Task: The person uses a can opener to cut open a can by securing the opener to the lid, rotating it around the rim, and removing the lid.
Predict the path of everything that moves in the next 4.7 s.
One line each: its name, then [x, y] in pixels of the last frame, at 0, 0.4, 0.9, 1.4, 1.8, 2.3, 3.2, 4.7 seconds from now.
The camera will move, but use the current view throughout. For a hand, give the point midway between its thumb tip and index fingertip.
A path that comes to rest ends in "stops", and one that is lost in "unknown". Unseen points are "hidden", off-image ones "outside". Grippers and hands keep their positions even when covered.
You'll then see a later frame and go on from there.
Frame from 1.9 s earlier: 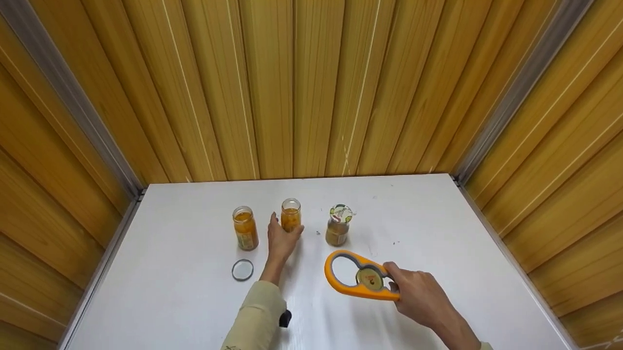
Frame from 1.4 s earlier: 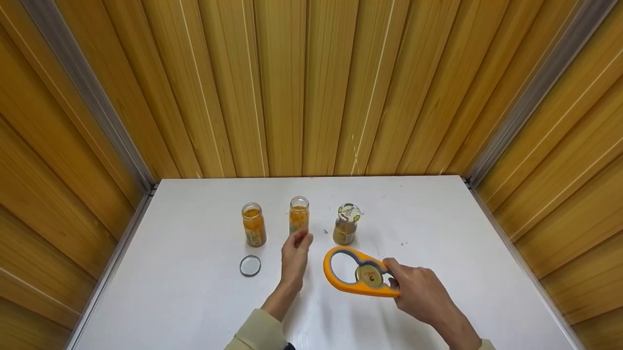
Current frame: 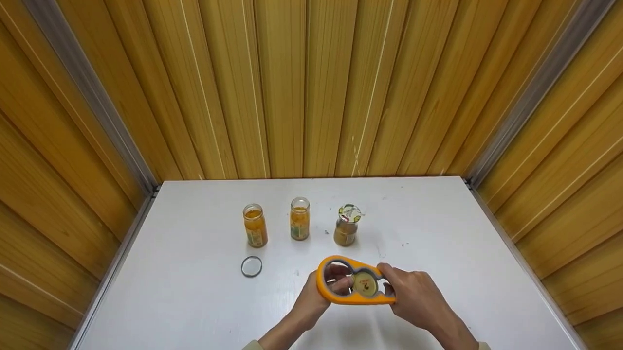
orange and gray jar opener: [357, 283] [356, 286] [357, 284] [368, 281] [374, 279] [374, 278] [377, 279] [399, 266]
gold metal lid: [365, 284] [363, 287] [357, 287] [320, 281] [287, 257] [291, 247] [296, 257] [294, 258]
left hand: [357, 274] [359, 279] [354, 283] [321, 278] [288, 258] [297, 251] [298, 266] [336, 225]
right hand: [386, 284] [385, 286] [384, 286] [394, 287] [399, 287] [400, 286] [402, 287] [424, 279]

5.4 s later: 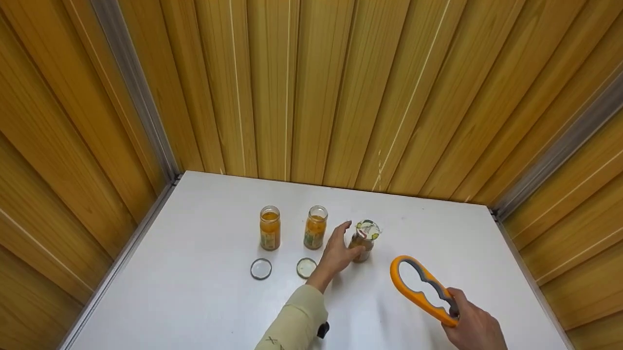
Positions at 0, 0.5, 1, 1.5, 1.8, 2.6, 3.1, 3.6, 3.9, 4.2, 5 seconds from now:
orange and gray jar opener: [425, 292] [427, 291] [427, 289] [416, 280] [407, 277] [379, 283] [367, 289] [361, 296] stops
short glass jar of pale fruit: [362, 244] [363, 243] [362, 245] [362, 260] [360, 271] [359, 300] [357, 310] [356, 316] stops
white fruit-patterned lid: [368, 229] [368, 230] [367, 231] [367, 247] [365, 257] [366, 283] [364, 294] [363, 300] stops
left hand: [363, 237] [369, 238] [371, 239] [371, 255] [371, 266] [371, 296] [369, 308] [367, 312] stops
right hand: [451, 312] [450, 310] [450, 309] [440, 298] [430, 293] [405, 297] [394, 302] [387, 307] [384, 307] [389, 310] [390, 325]

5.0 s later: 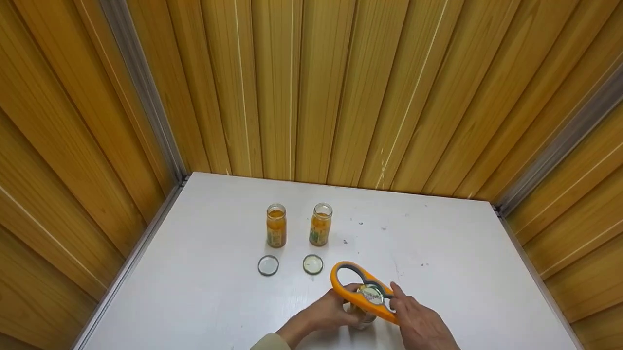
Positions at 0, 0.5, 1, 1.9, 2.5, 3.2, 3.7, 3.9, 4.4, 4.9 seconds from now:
left hand: [374, 308] [377, 309] [376, 311] [378, 307] [382, 305] [385, 304] [382, 318] [380, 318] [380, 315] [379, 312]
right hand: [396, 317] [403, 331] [400, 336] [399, 312] [399, 308] [400, 314] [400, 321] [399, 319] [397, 306] [395, 297]

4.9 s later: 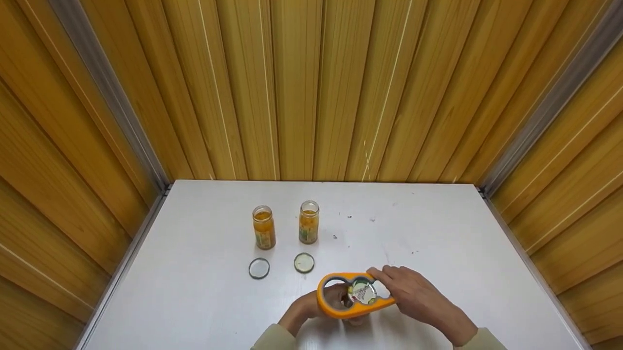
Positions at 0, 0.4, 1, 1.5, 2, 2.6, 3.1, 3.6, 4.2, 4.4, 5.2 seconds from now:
orange and gray jar opener: [357, 294] [357, 295] [356, 297] [360, 289] [373, 287] [397, 278] [416, 280] [422, 280] [426, 279] stops
short glass jar of pale fruit: [356, 310] [356, 310] [357, 313] [355, 311] [350, 290] [346, 261] [349, 242] [353, 228] [356, 216] stops
white fruit-patterned lid: [362, 292] [363, 292] [362, 295] [366, 289] [377, 287] [401, 279] [419, 280] [426, 281] [430, 279] stops
left hand: [372, 304] [371, 304] [366, 309] [369, 311] [364, 289] [357, 262] [359, 245] [359, 232] [362, 221] stops
right hand: [386, 288] [381, 284] [380, 284] [384, 281] [396, 282] [420, 279] [439, 286] [445, 287] [450, 286] stops

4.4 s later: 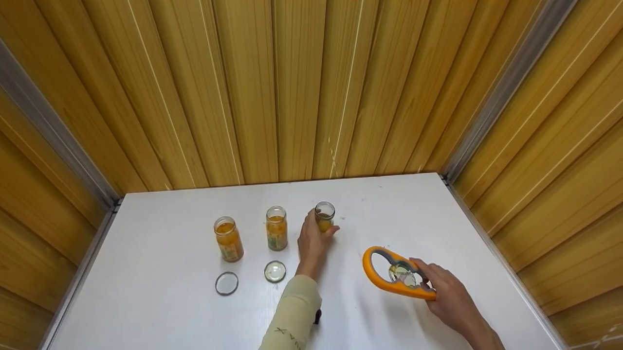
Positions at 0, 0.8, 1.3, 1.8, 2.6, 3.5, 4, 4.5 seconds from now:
orange and gray jar opener: [399, 275] [399, 274] [393, 273] [390, 270] [380, 274] [365, 285] [359, 293] [355, 300]
white fruit-patterned lid: [403, 274] [403, 273] [396, 271] [394, 269] [383, 274] [368, 284] [363, 296] [360, 300]
left hand: [332, 220] [330, 224] [321, 234] [331, 247] [348, 271] [353, 282] [355, 288] [355, 293]
right hand: [422, 279] [421, 278] [415, 277] [412, 274] [402, 276] [388, 282] [379, 290] [374, 297]

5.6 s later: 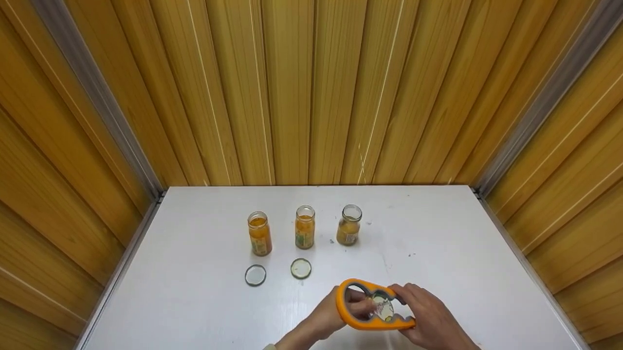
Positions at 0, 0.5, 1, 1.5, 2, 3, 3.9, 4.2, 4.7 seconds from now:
orange and gray jar opener: [376, 306] [390, 300] [407, 288] [412, 288] [412, 290] [412, 290] [417, 286] [418, 283] [426, 274]
white fruit-patterned lid: [383, 307] [367, 303] [344, 275] [344, 251] [348, 260] [349, 269] stops
left hand: [381, 305] [366, 306] [346, 272] [350, 259] [353, 263] [348, 275] [332, 266] [315, 266] [269, 266]
right hand: [394, 310] [410, 304] [429, 297] [434, 297] [435, 300] [434, 300] [439, 298] [441, 294] [449, 289]

